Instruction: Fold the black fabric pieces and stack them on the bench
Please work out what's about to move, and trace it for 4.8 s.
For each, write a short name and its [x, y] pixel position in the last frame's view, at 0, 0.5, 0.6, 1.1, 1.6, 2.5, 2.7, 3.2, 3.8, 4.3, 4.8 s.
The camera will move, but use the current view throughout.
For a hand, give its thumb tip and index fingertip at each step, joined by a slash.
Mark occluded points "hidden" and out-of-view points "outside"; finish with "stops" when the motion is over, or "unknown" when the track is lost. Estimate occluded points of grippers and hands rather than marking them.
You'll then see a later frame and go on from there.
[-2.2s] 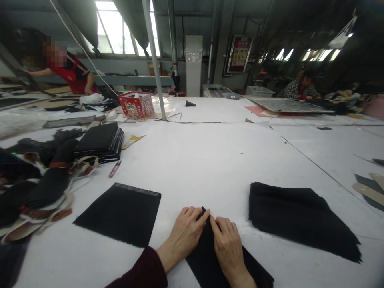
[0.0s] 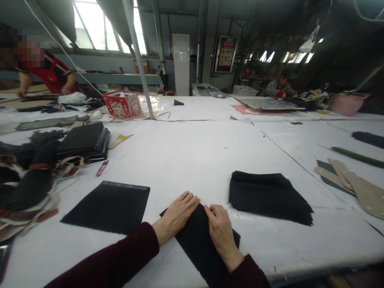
black fabric piece: [200, 239] [209, 241] [211, 243] [221, 247] [225, 248] [241, 243] [241, 240] [243, 237] [239, 238] [231, 234] [277, 228]
left hand: [192, 211]/[202, 201] [196, 215]/[209, 207] [196, 215]/[210, 208] [201, 219]/[216, 213] [207, 224]/[221, 219] [209, 231]/[231, 228] [208, 231]/[232, 229] [208, 231]/[234, 232] [207, 231]/[230, 227] [197, 209]/[199, 210] [242, 222]/[242, 221]
right hand: [211, 214]/[204, 207] [216, 220]/[210, 212] [217, 222]/[211, 213] [223, 227]/[217, 219] [227, 233]/[222, 223] [239, 242]/[233, 231] [242, 244]/[235, 232] [245, 247]/[238, 236] [238, 247]/[235, 230] [233, 239]/[230, 229] [283, 235]/[266, 219]

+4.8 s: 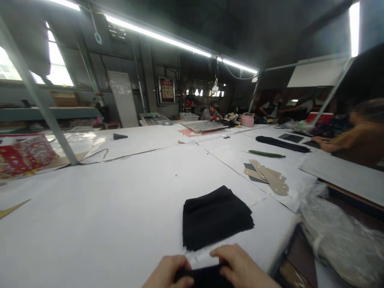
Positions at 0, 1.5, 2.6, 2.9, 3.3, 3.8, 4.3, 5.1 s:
black fabric piece: [203, 278] [216, 215] stops
left hand: [193, 270]/[194, 269] outside unknown
right hand: [233, 258]/[216, 248] outside/[113, 287] outside outside [143, 282]/[146, 287] [137, 284]/[132, 279] outside/[123, 287] outside

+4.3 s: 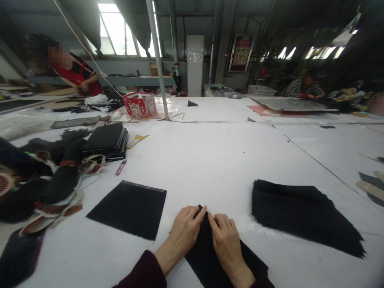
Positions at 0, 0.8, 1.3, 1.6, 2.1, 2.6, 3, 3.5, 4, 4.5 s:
black fabric piece: [210, 256] [206, 250] [208, 247] [210, 255] [217, 264] [221, 268] [227, 272] [230, 274] [235, 274] [239, 276]
left hand: [199, 220]/[208, 208] [198, 219]/[206, 207] [197, 216]/[203, 202] [201, 223]/[209, 211] [202, 229]/[215, 215] [208, 231]/[224, 224] [214, 236]/[232, 230] [223, 245]/[241, 240] [225, 251]/[246, 247] [225, 255]/[256, 258]
right hand: [216, 225]/[208, 214] [215, 224]/[206, 212] [215, 224]/[207, 213] [215, 223]/[208, 213] [227, 233]/[219, 224] [238, 243]/[230, 234] [246, 251]/[237, 242] [257, 262]/[246, 251] [263, 271]/[256, 262] [278, 284]/[269, 277]

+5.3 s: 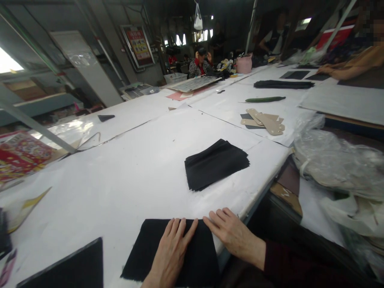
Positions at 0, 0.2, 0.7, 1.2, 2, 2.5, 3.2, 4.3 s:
black fabric piece: [178, 252] [177, 252] [184, 245] [215, 196] [207, 175] [203, 163] stops
black fabric piece: [71, 270] [71, 270] [71, 270] [71, 270] [71, 270] outside outside outside
left hand: [177, 239]/[197, 219] [164, 242]/[184, 219] [168, 228]/[168, 232] [198, 184]/[199, 187] [163, 186]/[161, 181] [76, 273]/[85, 273] [72, 274]/[81, 272] [70, 272]/[80, 267]
right hand: [215, 230]/[203, 219] [216, 230]/[203, 219] [201, 221]/[189, 215] [228, 175]/[218, 174] unknown

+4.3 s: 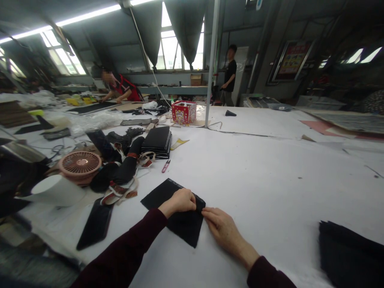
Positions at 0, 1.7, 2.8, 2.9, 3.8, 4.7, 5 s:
black fabric piece: [175, 209] [115, 146] outside outside outside [257, 283] [256, 281]
left hand: [193, 207]/[194, 209] [113, 124]/[116, 123] outside [255, 280]/[261, 277] [244, 247]/[249, 247] [238, 239]/[245, 230] [239, 238]/[245, 229]
right hand: [209, 219]/[200, 215] [205, 216]/[200, 212] outside outside [259, 241]/[252, 234] [257, 249]/[248, 236] [257, 249]/[247, 236]

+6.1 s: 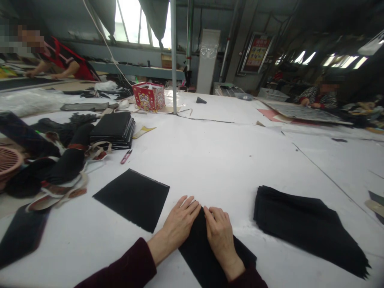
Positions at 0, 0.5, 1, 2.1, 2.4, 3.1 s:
black fabric piece: [205, 252] [206, 253] [207, 254] [211, 258] stops
left hand: [194, 217]/[203, 206] [195, 215]/[206, 203] [197, 216]/[212, 207] [207, 228]/[222, 223] [210, 232]/[228, 228] [221, 244]/[237, 239]
right hand: [209, 217]/[203, 207] [214, 215]/[207, 211] [218, 222]/[212, 218] [235, 243]/[227, 235] [240, 248]/[232, 238] [249, 259]/[240, 248]

